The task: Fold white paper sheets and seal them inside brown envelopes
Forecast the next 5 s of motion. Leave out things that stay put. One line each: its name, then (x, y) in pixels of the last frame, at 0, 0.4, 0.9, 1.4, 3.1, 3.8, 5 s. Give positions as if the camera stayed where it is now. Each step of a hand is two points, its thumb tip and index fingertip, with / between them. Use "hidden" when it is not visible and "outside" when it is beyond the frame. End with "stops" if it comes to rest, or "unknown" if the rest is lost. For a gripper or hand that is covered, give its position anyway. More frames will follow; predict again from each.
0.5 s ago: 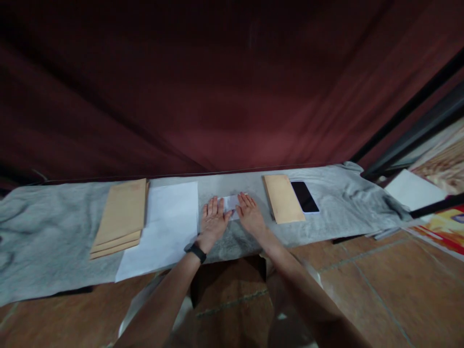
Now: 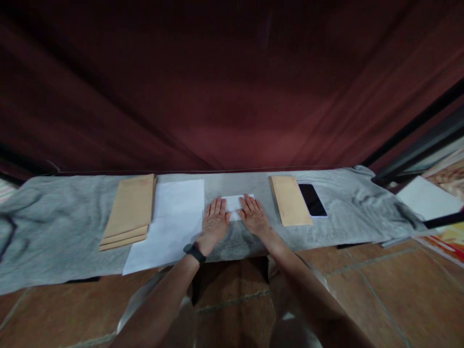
brown envelope: (131, 205) (131, 205) (131, 205) (131, 205) (101, 187) (203, 195) (210, 219)
left hand: (228, 213)/(224, 201) (238, 221)/(236, 206) (233, 220)/(227, 205) (234, 221)/(228, 205) (118, 210)/(112, 210) (221, 211)/(215, 209) (225, 240)/(224, 202)
right hand: (240, 212)/(241, 200) (242, 211)/(244, 199) (249, 209)/(253, 197) (241, 209)/(241, 197) (238, 213)/(239, 201) (232, 202)/(231, 202) (235, 211)/(234, 212)

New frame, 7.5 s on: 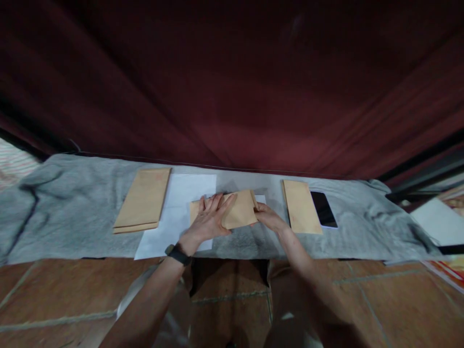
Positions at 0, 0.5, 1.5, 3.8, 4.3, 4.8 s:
folded white paper: (260, 200) (260, 200) (260, 200) (260, 200) (252, 207) (253, 204)
brown envelope: (224, 212) (223, 208) (229, 209) (214, 205) stops
left hand: (229, 230)/(232, 196) (229, 226)/(233, 195) (226, 223)/(235, 196) (211, 216)/(215, 189) (210, 216)/(212, 188) (209, 216)/(210, 188)
right hand: (245, 217)/(243, 215) (254, 204)/(249, 203) (252, 203)/(247, 204) (262, 199)/(259, 199) (256, 211)/(266, 206) (262, 207)/(263, 207)

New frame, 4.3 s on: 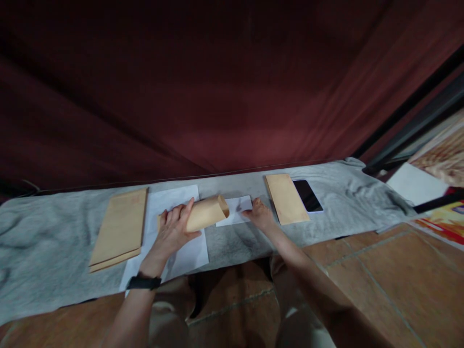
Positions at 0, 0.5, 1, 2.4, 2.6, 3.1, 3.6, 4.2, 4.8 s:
folded white paper: (236, 211) (235, 208) (239, 193) (240, 205) (244, 197) (243, 204) stops
brown envelope: (196, 216) (195, 215) (190, 214) (206, 213) (202, 213) (207, 214) stops
left hand: (196, 229)/(192, 200) (195, 229)/(190, 200) (196, 229)/(187, 198) (208, 228)/(202, 198) (205, 228)/(198, 197) (210, 229)/(204, 198) (212, 231)/(207, 199) stops
right hand: (244, 212)/(253, 205) (249, 207)/(250, 206) (259, 191)/(260, 196) (240, 204)/(246, 213) (253, 193)/(254, 198) (240, 202)/(239, 206) (238, 202)/(238, 204) (241, 201)/(242, 202) (236, 205)/(233, 209)

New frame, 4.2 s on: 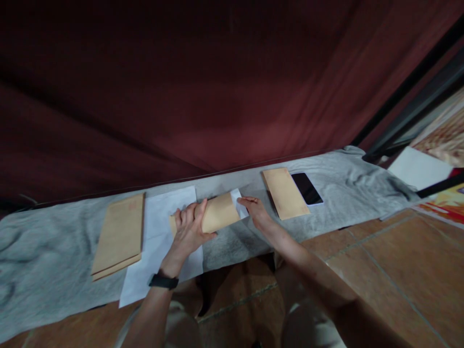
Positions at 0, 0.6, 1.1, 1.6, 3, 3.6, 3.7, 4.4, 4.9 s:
brown envelope: (207, 215) (207, 215) (207, 215) (209, 213) (211, 210) (214, 199) (216, 197) (212, 198) (226, 197)
left hand: (213, 231)/(205, 201) (215, 231)/(207, 200) (215, 231)/(207, 200) (214, 230)/(206, 199) (215, 227)/(206, 199) (214, 211)/(214, 217) (215, 211)/(217, 216) (225, 211)/(220, 208) (223, 213)/(216, 206)
right hand: (238, 200)/(239, 201) (233, 204)/(231, 208) (235, 208)/(235, 208) (231, 208)/(232, 210) (234, 206)/(235, 206) (238, 198)/(244, 200) (238, 199)/(243, 201) (235, 204)/(238, 202) (242, 207)/(245, 206)

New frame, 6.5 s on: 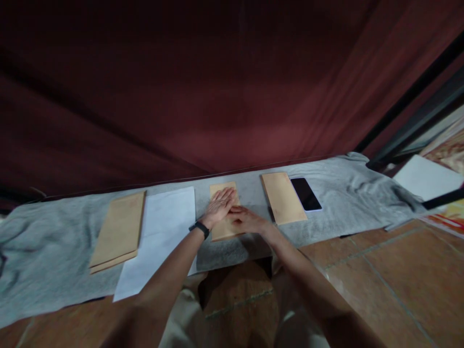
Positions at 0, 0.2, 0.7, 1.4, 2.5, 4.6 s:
left hand: (235, 201)/(237, 195) (235, 219)/(234, 210) (228, 238)/(228, 228) (219, 238)/(226, 224) (229, 255)/(229, 234) unknown
right hand: (232, 224)/(222, 219) (236, 225)/(228, 227) (239, 234)/(235, 232) (221, 247)/(223, 224) (229, 249)/(228, 231) (235, 229)/(229, 234)

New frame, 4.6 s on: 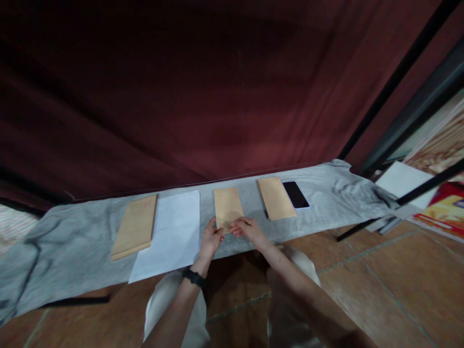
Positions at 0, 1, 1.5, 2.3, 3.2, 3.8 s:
right hand: (233, 223)/(228, 228) (225, 247)/(221, 230) (228, 234)/(224, 240) (244, 213)/(238, 212) (241, 222)/(237, 225) (247, 218)/(243, 218)

